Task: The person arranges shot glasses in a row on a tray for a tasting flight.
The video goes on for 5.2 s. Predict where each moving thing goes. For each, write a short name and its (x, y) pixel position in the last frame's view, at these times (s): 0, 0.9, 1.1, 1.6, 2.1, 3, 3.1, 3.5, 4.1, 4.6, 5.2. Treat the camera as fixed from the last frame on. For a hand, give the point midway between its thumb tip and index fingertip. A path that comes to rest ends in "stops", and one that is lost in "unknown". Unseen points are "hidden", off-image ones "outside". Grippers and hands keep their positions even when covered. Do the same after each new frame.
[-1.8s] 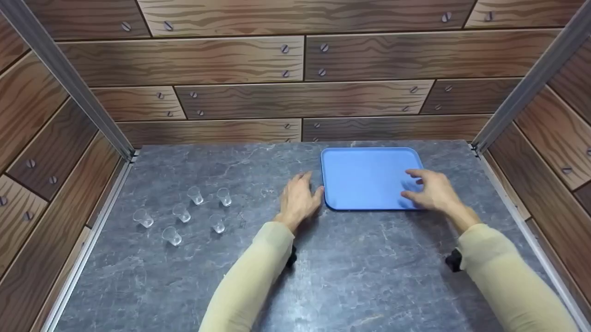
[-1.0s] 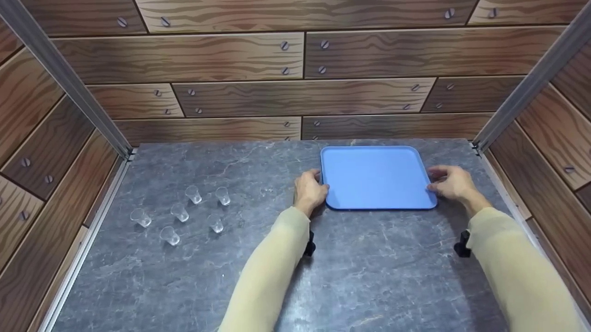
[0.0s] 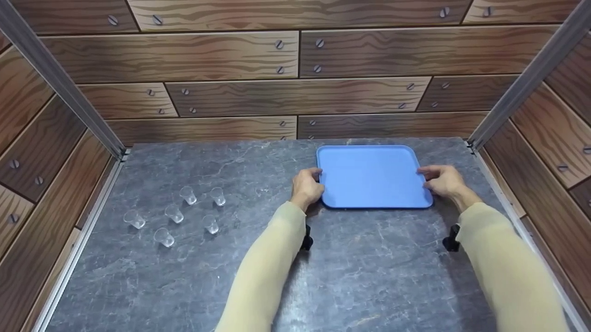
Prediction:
blue plastic tray: (372, 176) (358, 180) (351, 184) (326, 201) (315, 208) stops
left hand: (328, 182) (315, 186) (305, 191) (280, 211) (269, 218) (266, 214) (259, 208) (209, 185) (159, 200) (154, 213) (152, 216)
right hand: (426, 183) (414, 187) (407, 189) (385, 203) (376, 211) stops

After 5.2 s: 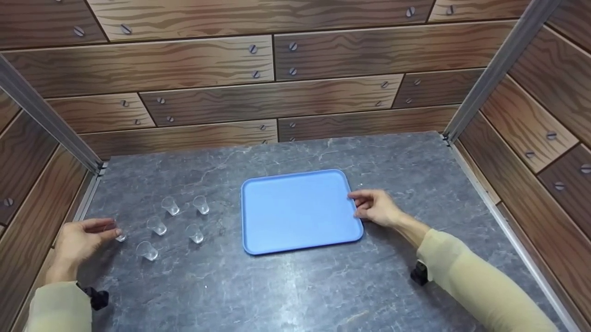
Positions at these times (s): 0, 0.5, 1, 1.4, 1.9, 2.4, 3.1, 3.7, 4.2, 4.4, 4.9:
clear shot glass: (116, 232) (124, 217) (156, 205) (193, 201) (246, 193) (283, 178) (323, 178) (335, 182) stops
left hand: (133, 229) (139, 211) (171, 199) (209, 197) (261, 190) (297, 177) (336, 178) (348, 180) (350, 178) (349, 174) (333, 170)

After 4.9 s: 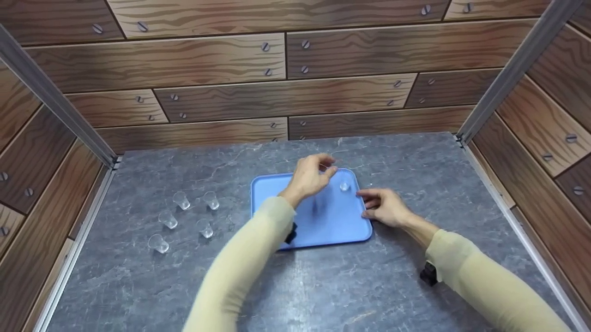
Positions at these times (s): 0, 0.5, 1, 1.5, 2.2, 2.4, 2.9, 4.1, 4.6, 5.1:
clear shot glass: (159, 244) (159, 244) (159, 244) (159, 244) (159, 244) (159, 244) (159, 244) (173, 220) (212, 197) (248, 187)
left hand: (343, 169) (306, 174) (255, 178) (201, 200) (175, 237) (174, 239) (175, 244) (187, 218) (225, 199) (262, 189)

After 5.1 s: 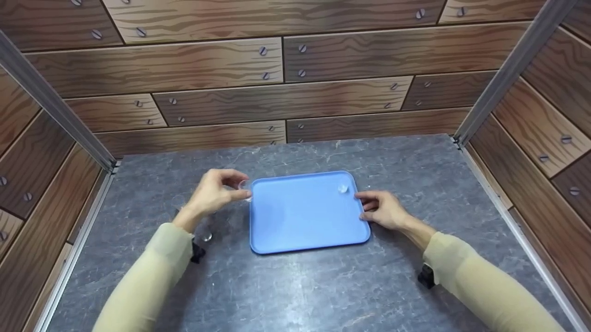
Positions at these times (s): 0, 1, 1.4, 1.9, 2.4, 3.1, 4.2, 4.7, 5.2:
clear shot glass: (247, 190) (314, 185) (324, 186) stops
left hand: (261, 191) (328, 185) (336, 186) (338, 185) (336, 184) (311, 187) (236, 197) (196, 207) (180, 221)

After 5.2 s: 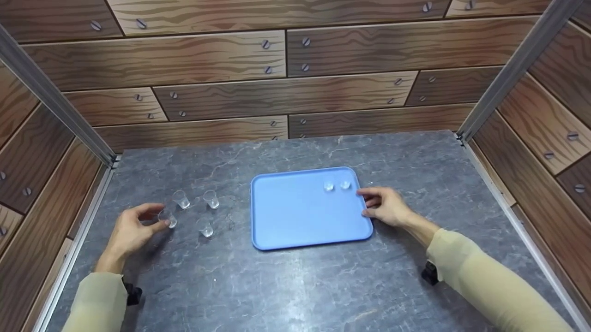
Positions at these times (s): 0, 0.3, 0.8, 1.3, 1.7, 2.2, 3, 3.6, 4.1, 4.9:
clear shot glass: (168, 219) (168, 218) (168, 219) (169, 211) (186, 198) (229, 190) (288, 186) (311, 184) stops
left hand: (181, 217) (182, 218) (182, 218) (183, 207) (201, 196) (243, 189) (299, 185) (321, 184) (323, 183) (316, 181)

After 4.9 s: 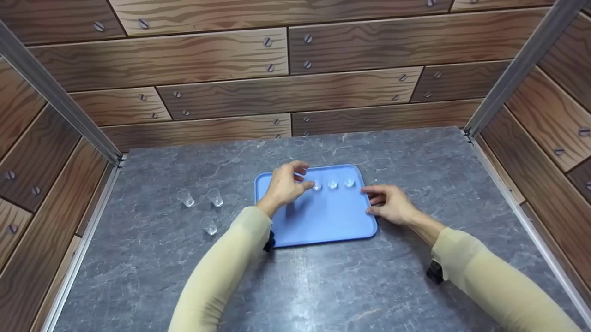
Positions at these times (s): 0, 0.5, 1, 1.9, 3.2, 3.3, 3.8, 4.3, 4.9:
clear shot glass: (187, 198) (187, 198) (187, 198) (187, 198) (186, 197) (185, 195) (194, 183) (226, 178) (268, 183)
left hand: (320, 179) (297, 176) (251, 174) (194, 193) (197, 196) (197, 194) (206, 180) (237, 178) (281, 183)

